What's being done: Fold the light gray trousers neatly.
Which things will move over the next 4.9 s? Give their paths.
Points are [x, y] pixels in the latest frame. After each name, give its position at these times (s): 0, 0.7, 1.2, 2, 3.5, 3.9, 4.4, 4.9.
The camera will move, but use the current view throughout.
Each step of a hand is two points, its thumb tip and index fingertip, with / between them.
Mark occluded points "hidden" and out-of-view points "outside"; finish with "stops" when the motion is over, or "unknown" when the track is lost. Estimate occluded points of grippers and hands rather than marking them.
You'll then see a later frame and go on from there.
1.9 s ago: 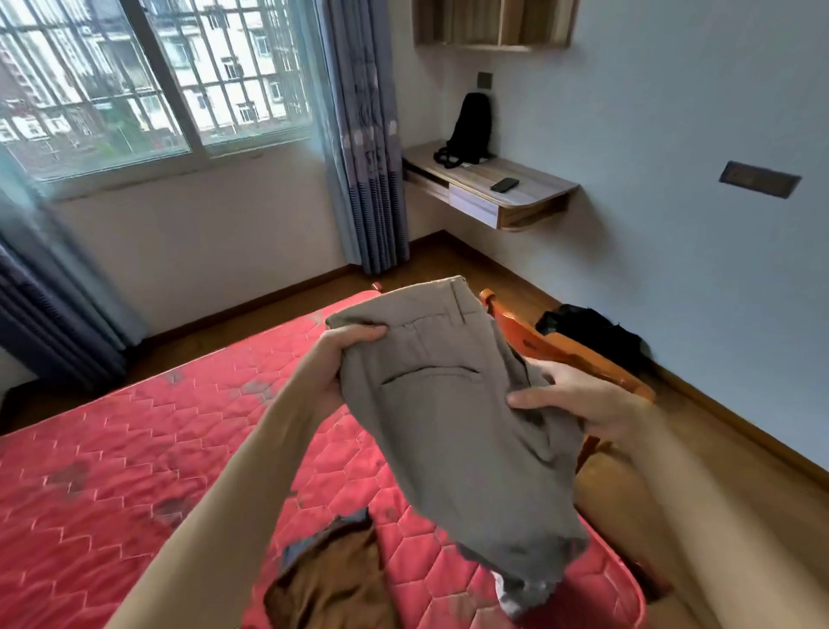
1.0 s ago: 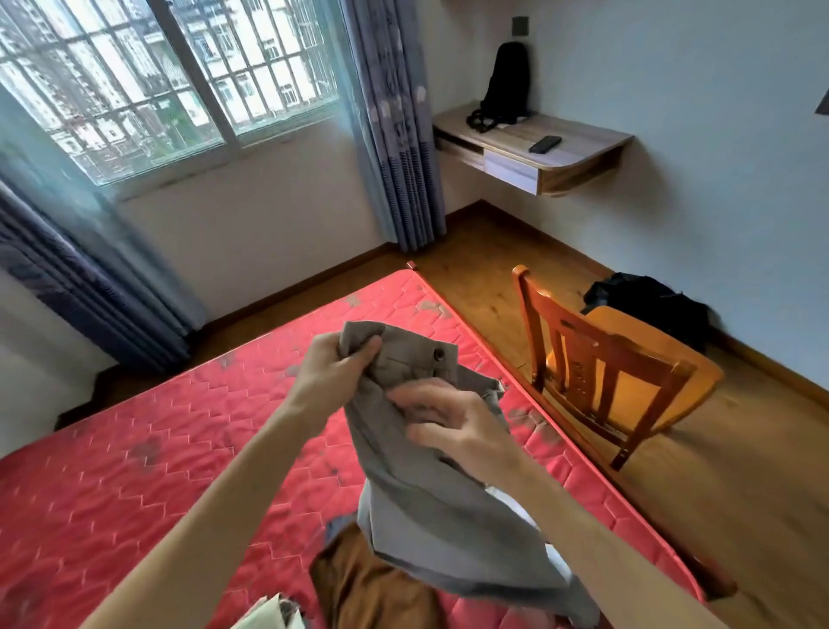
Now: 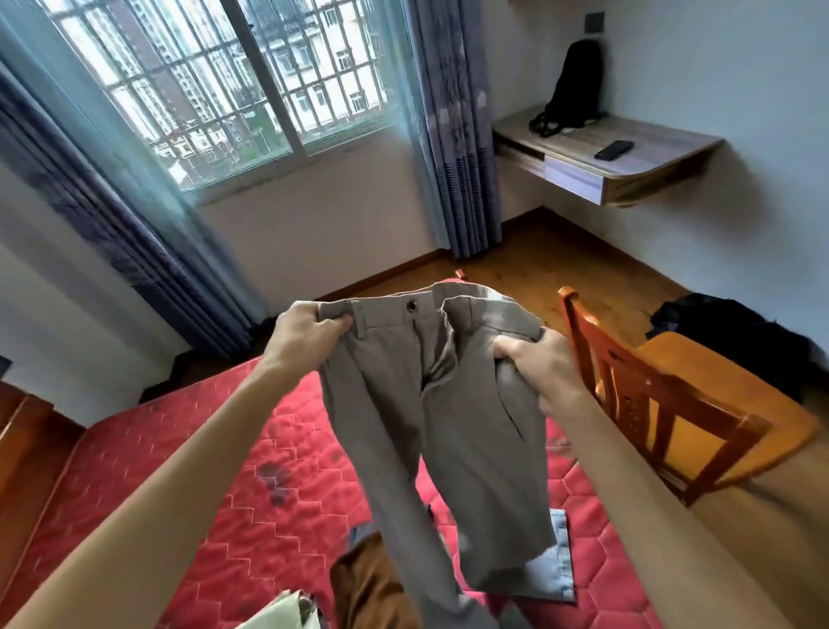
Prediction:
light gray trousers: [440, 428] [451, 431] [452, 364] [393, 114] [504, 524] [498, 521] [506, 570] [505, 595]
left hand: [354, 317]/[364, 317] [415, 313]/[416, 307] [369, 282]/[370, 252] outside [481, 523]/[462, 528] [493, 576]/[492, 578] outside outside
right hand: [492, 344]/[498, 335] [486, 341]/[462, 296] [470, 249]/[466, 241] outside [520, 516]/[534, 515] [532, 565]/[541, 560] outside outside

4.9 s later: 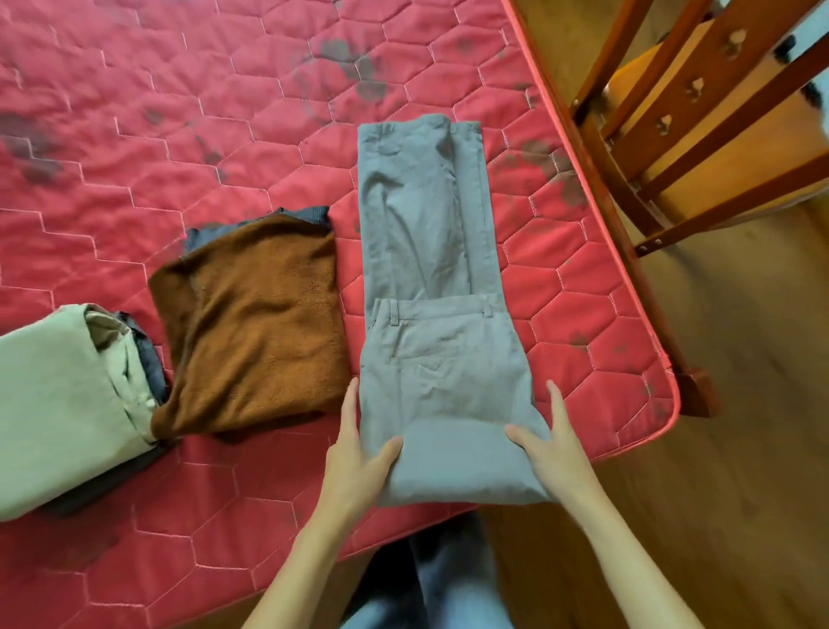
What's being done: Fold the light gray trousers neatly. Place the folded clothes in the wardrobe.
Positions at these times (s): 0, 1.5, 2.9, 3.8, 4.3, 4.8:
light gray trousers: [438, 318] [342, 247] outside outside hidden hidden
folded brown sweater with blue striped garment: [253, 324] [253, 324] outside outside hidden hidden
left hand: [400, 439]/[364, 381] [295, 236]/[282, 219] outside outside unknown
right hand: [508, 427]/[543, 377] [379, 258]/[377, 265] outside/[24, 348] outside unknown

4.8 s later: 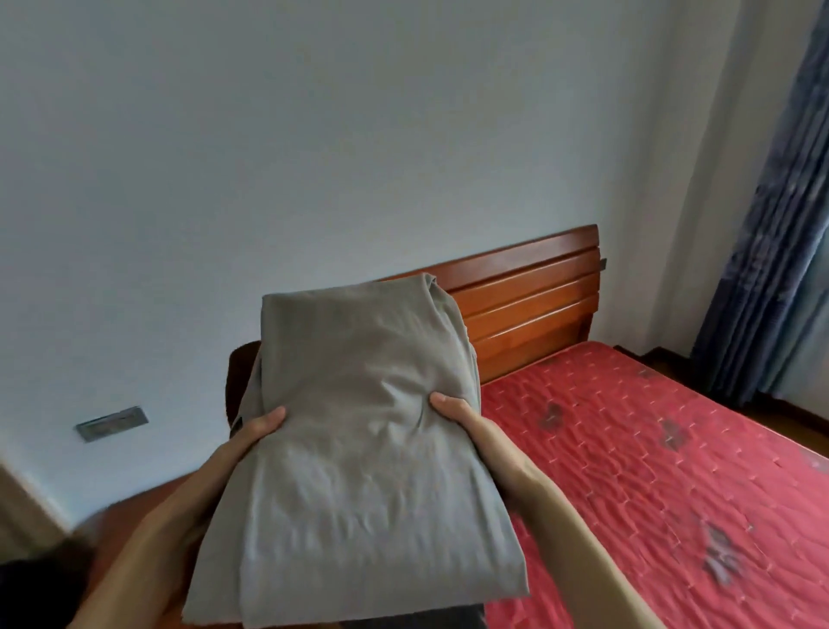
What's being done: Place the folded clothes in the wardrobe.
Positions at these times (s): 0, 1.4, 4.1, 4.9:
light gray trousers: [363, 454] outside outside outside
folded brown sweater with blue striped garment: [241, 376] outside outside outside
left hand: [282, 412]/[287, 396] outside outside outside
right hand: [427, 402]/[417, 420] [12, 347]/outside outside outside

